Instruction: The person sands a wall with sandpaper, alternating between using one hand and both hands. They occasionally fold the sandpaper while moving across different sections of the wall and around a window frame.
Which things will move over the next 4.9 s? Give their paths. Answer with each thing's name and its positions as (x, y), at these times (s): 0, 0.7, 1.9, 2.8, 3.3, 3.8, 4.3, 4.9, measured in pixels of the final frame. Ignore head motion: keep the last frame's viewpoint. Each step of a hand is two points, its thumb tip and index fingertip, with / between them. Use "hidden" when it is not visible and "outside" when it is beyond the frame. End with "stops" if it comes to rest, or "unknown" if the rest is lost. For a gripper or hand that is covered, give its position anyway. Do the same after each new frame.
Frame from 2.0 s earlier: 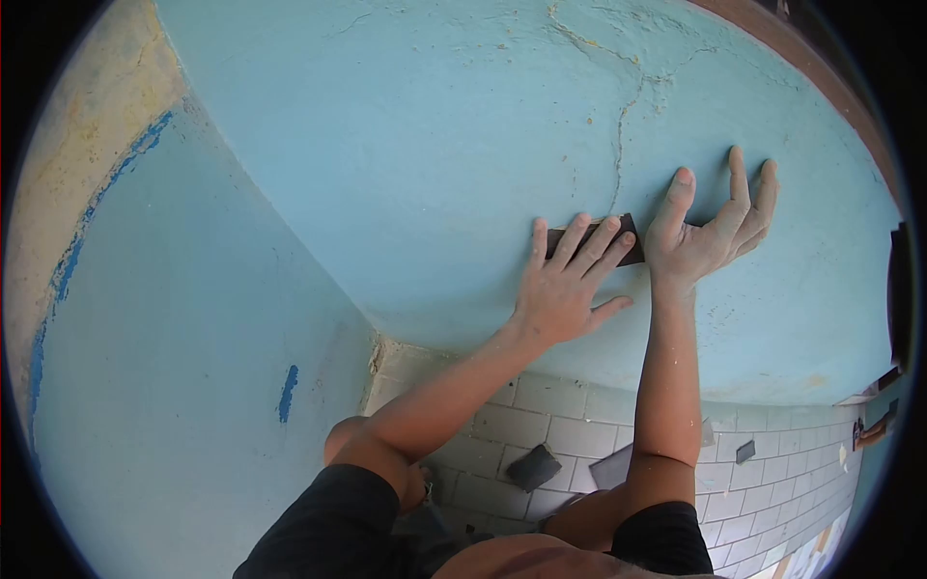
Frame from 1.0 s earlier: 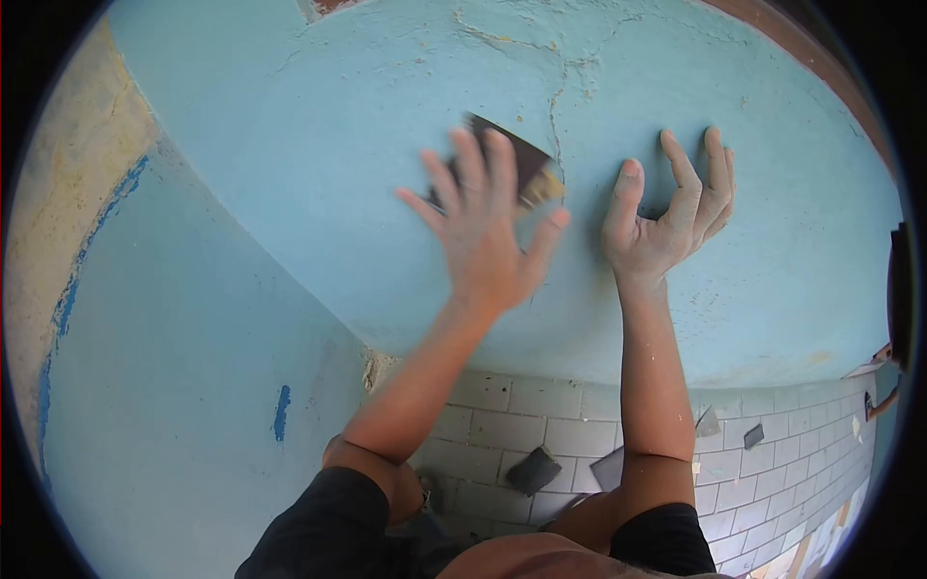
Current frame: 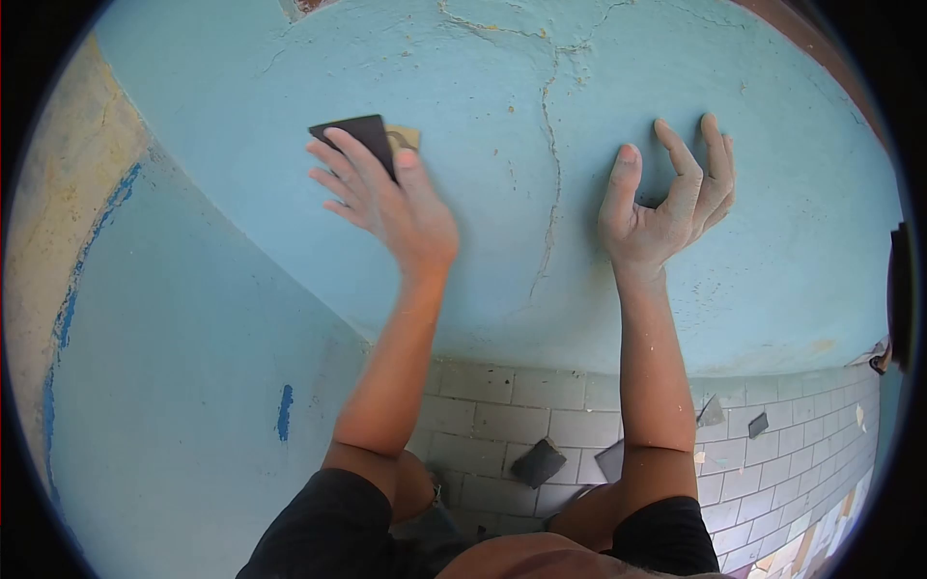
folded black sandpaper: (362, 151) (439, 154) (491, 182) (491, 188) (507, 140) (507, 151) (495, 101) (488, 127)
left hand: (466, 155)/(371, 124) (502, 180)/(418, 122) (434, 172)/(495, 137) (527, 202)/(507, 156) (545, 173)/(534, 121) (545, 182)/(521, 132) (532, 131)/(495, 71) (536, 168)/(525, 116)
right hand: (632, 144)/(657, 125) (633, 150)/(650, 133) (517, 158)/(516, 144) (746, 130)/(734, 131) (719, 133)/(720, 134) (707, 133)/(710, 138) (694, 141)/(697, 145) (688, 138)/(690, 141)

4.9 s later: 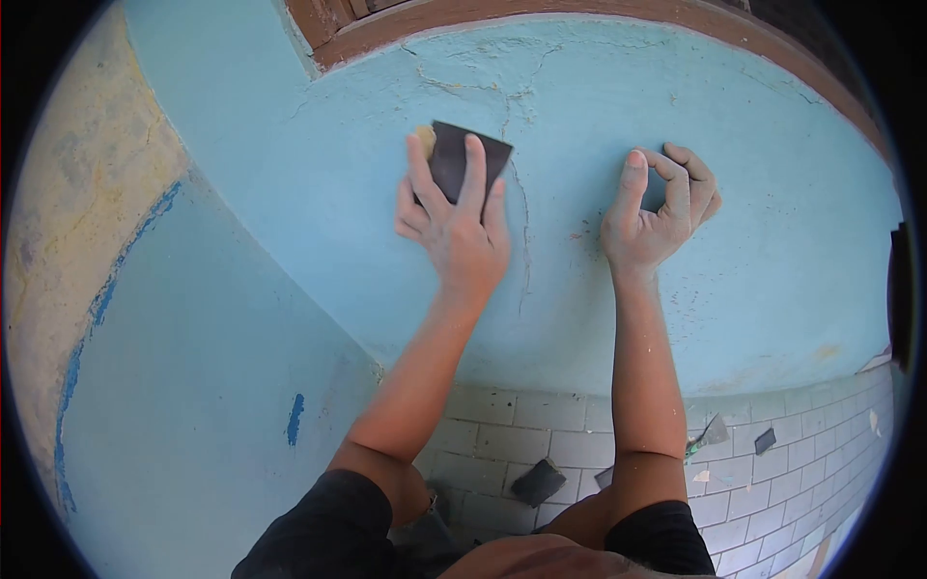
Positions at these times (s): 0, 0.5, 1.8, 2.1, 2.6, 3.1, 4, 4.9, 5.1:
folded black sandpaper: (466, 164) (463, 196) (515, 175) (518, 206) (508, 240) (503, 200) (431, 221) (522, 176) (522, 208)
left hand: (509, 196)/(495, 153) (410, 181)/(460, 170) (327, 188)/(323, 178) (330, 192)/(326, 182) (333, 191)/(328, 180) (345, 189)/(338, 178) (400, 193)/(411, 173) (366, 183)/(350, 165) (368, 187)/(352, 168)
right hand: (631, 154)/(635, 157) (460, 206)/(508, 147) (518, 201)/(511, 155) (495, 223)/(516, 186) (487, 243)/(510, 209) (479, 213)/(502, 177) (421, 213)/(446, 170) (526, 202)/(506, 163) (511, 221)/(512, 190)

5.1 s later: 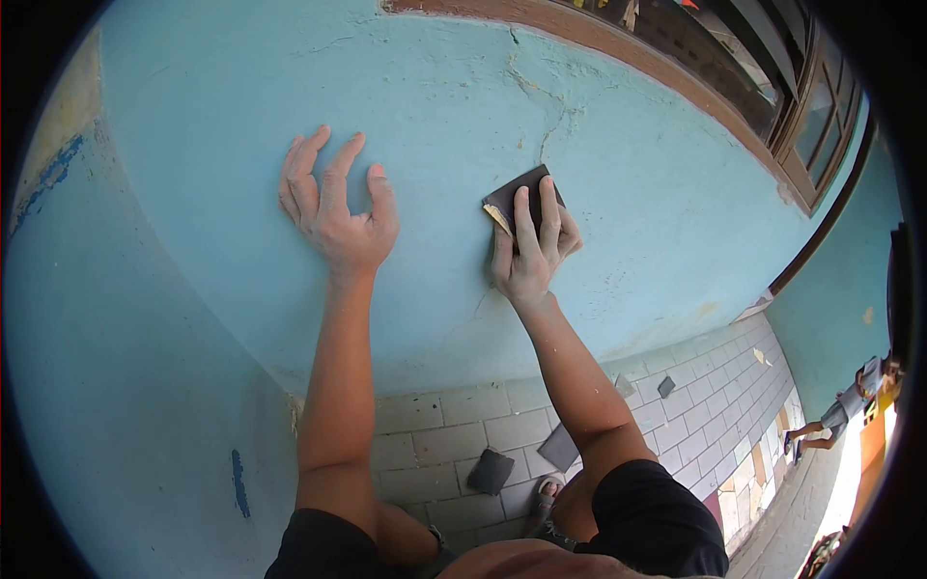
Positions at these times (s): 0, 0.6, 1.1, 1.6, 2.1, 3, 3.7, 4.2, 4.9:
folded black sandpaper: (523, 206) (529, 174) (528, 166) (526, 167) (517, 214) (518, 215) (523, 207) (499, 214) (396, 147)
left hand: (375, 166)/(360, 139) (371, 164)/(359, 138) (374, 166)/(361, 142) (372, 165)/(361, 143) (370, 168)/(359, 146) (372, 170)/(359, 146) (370, 169)/(359, 145) (382, 171)/(367, 145) (421, 125)/(349, 62)
right hand: (504, 218)/(519, 188) (507, 203)/(525, 161) (508, 198)/(524, 159) (508, 191)/(526, 152) (507, 231)/(513, 197) (511, 226)/(514, 190) (514, 224)/(518, 190) (501, 236)/(495, 199) (668, 159)/(661, 145)

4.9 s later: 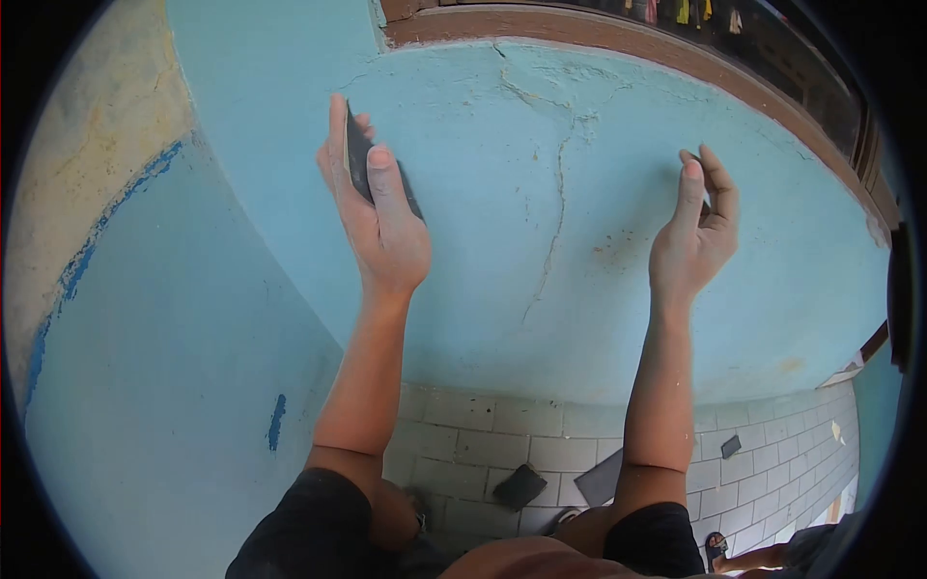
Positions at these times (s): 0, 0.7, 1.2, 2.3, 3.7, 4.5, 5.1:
folded black sandpaper: (374, 166) (530, 143) (540, 229) (525, 177) (525, 184) (534, 193) (526, 191)
left hand: (378, 150)/(341, 103) (577, 154)/(509, 99) (564, 234)/(528, 179) (559, 206)/(534, 149) (558, 204)/(536, 157) (556, 210)/(538, 165) (551, 218)/(543, 172)
right hand: (692, 164)/(696, 150) (708, 189)/(743, 185) (708, 195)/(738, 189) (713, 198)/(730, 190) (709, 198)/(722, 192) stops

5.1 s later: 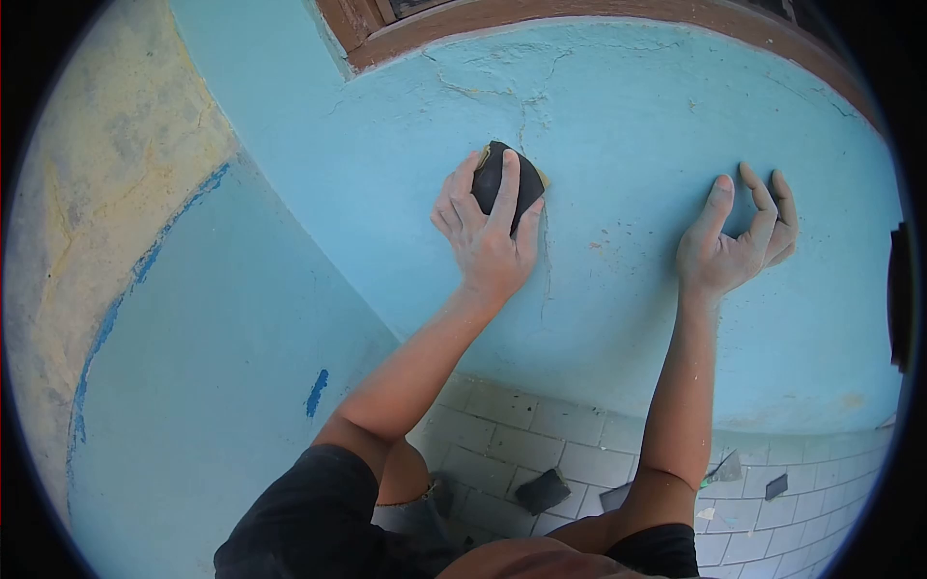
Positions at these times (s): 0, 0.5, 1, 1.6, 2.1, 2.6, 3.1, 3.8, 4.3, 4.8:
folded black sandpaper: (507, 185) (518, 212) (476, 128) (498, 176) (491, 170) (431, 102) (503, 55) (349, 99) (424, 74) (328, 90)
left hand: (542, 212)/(520, 164) (534, 232)/(528, 187) (517, 140)/(462, 94) (521, 196)/(484, 145) (523, 194)/(488, 143) (461, 109)/(412, 80) (543, 72)/(487, 35) (373, 125)/(358, 69) (433, 106)/(423, 47) (353, 96)/(324, 72)

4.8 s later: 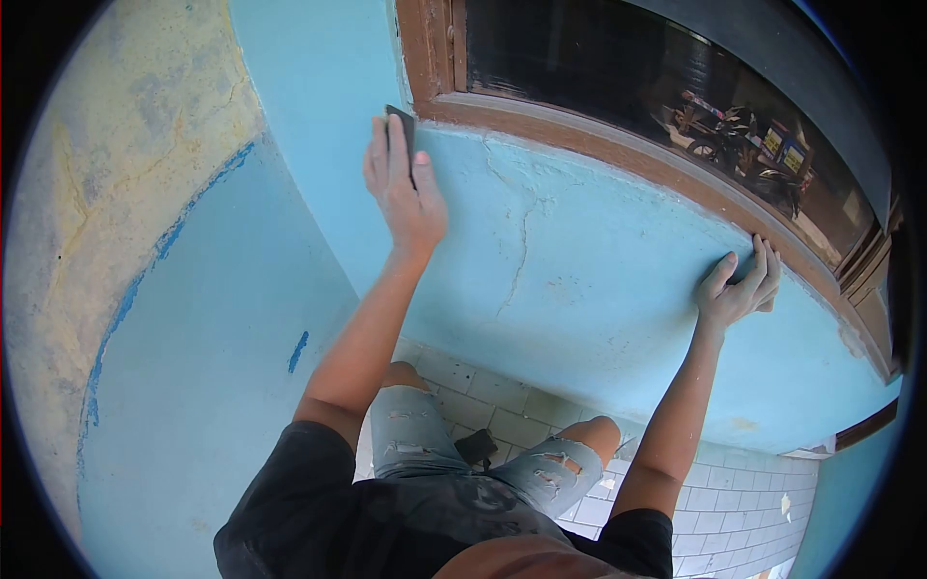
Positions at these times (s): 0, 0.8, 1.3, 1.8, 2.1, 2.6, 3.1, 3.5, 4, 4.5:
folded black sandpaper: (400, 142) (449, 185) (505, 208) (395, 183) (362, 148) (371, 151) (370, 152) (370, 154) (346, 159) (325, 165)
left hand: (422, 157)/(398, 121) (481, 195)/(448, 161) (516, 233)/(511, 192) (432, 186)/(397, 157) (385, 150)/(349, 127) (397, 155)/(367, 128) stops

